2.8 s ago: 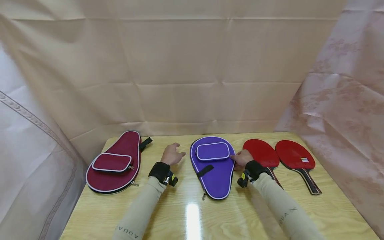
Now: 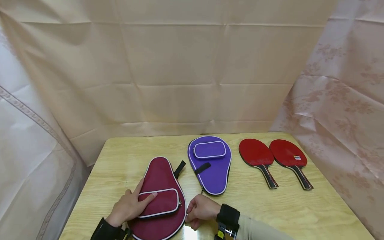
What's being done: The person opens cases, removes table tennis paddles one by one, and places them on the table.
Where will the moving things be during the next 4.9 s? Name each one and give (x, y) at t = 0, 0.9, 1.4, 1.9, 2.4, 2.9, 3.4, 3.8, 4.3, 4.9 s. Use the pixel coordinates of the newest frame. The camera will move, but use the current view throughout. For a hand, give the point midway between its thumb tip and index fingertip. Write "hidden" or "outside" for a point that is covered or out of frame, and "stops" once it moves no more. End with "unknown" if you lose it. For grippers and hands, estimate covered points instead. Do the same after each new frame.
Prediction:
maroon paddle case: (159, 201) (164, 202) (167, 203) (169, 203) (167, 206) (166, 207) (165, 209) (165, 212) stops
left hand: (150, 186) (152, 191) (179, 188) (189, 194) (185, 192) (179, 187) (173, 182) (170, 185) (181, 190) (179, 209)
right hand: (188, 218) (197, 220) (201, 215) (206, 210) (206, 208) (205, 208) (205, 205) stops

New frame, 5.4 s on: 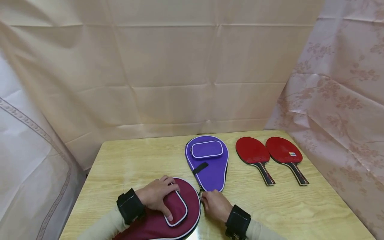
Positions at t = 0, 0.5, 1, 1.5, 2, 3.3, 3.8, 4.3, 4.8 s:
maroon paddle case: (164, 213) (162, 211) (162, 207) (167, 205) (167, 205) (167, 204) (167, 202) (168, 200) (166, 198)
left hand: (177, 205) (176, 199) (173, 192) (171, 188) (171, 188) (172, 188) (170, 185) (166, 180) (164, 178)
right hand: (203, 202) (202, 204) (199, 206) (198, 204) (197, 204) (197, 206) (195, 211) stops

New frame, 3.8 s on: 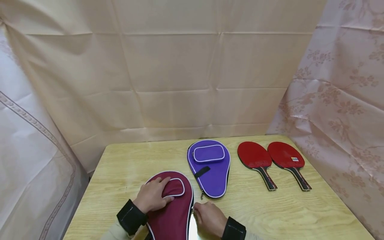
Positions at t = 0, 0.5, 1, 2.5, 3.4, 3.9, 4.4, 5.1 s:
maroon paddle case: (169, 205) (169, 203) (168, 201) (165, 196) (161, 194) (163, 195) (169, 201) (173, 202)
left hand: (172, 188) (168, 183) (166, 181) (190, 201) (188, 195) (191, 199) (197, 210) (169, 188)
right hand: (196, 214) (196, 215) (197, 215) (204, 212) (187, 234) (187, 239) (199, 214) (194, 210)

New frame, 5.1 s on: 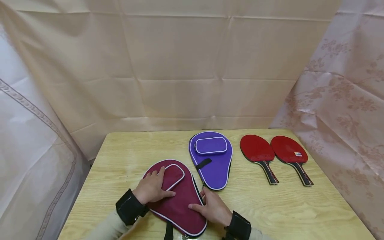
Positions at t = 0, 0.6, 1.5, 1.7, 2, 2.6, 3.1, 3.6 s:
maroon paddle case: (174, 195) (181, 196) (169, 197) (160, 201) (153, 202) (148, 204) (147, 206) hidden
left hand: (170, 180) (179, 180) (156, 160) (141, 159) (128, 163) (119, 178) (113, 186) unknown
right hand: (195, 203) (199, 216) (175, 218) (161, 234) outside (162, 232) (183, 219) unknown

